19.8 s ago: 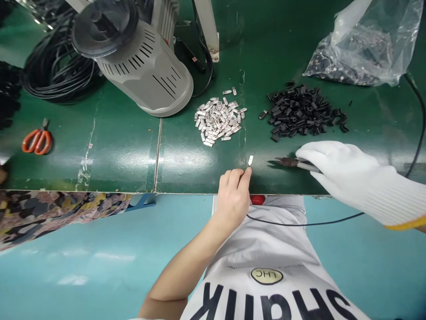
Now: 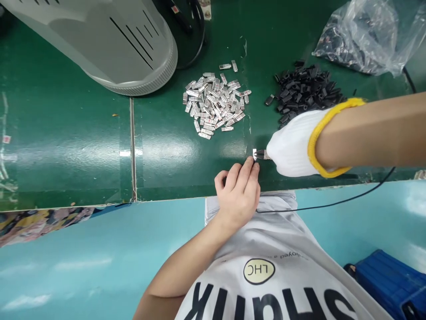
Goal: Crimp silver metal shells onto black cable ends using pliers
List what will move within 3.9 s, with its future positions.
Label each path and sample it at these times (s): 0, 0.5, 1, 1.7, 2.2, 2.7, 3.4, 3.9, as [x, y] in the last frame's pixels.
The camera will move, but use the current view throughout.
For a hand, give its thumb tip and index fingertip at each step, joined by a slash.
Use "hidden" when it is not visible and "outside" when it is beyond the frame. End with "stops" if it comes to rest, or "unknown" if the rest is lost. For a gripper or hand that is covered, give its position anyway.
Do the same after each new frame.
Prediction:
metal cutting pliers: hidden hidden [289, 155] [325, 148] [358, 178] [332, 177] [302, 176] [293, 168]
black cable with silver connector: [255, 158] [256, 159] [260, 160] [250, 158] [269, 167] [320, 213] [291, 186] [278, 173]
left hand: [252, 177]/[260, 166] [253, 178]/[262, 166] [256, 180]/[263, 168] [251, 174]/[250, 165] [267, 182]/[262, 174] [321, 221]/[329, 206] [287, 189]/[296, 188] [275, 174]/[281, 175]

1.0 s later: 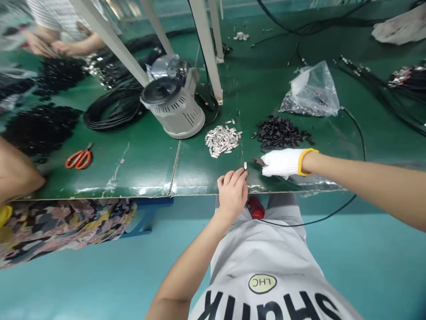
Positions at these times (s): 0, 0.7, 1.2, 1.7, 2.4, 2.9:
metal cutting pliers: [262, 163] [278, 155] [309, 173] [294, 176] [277, 178] [271, 175]
black cable with silver connector: [246, 168] [239, 167] [245, 167] [264, 182] [261, 180] [256, 175]
left hand: [244, 181]/[248, 174] [241, 178]/[240, 172] [244, 175]/[242, 172] [263, 185]/[270, 179] [259, 182]/[264, 180] [254, 175]/[258, 176]
right hand: [261, 173]/[271, 170] [270, 165]/[276, 155] [288, 177]/[286, 164] unknown

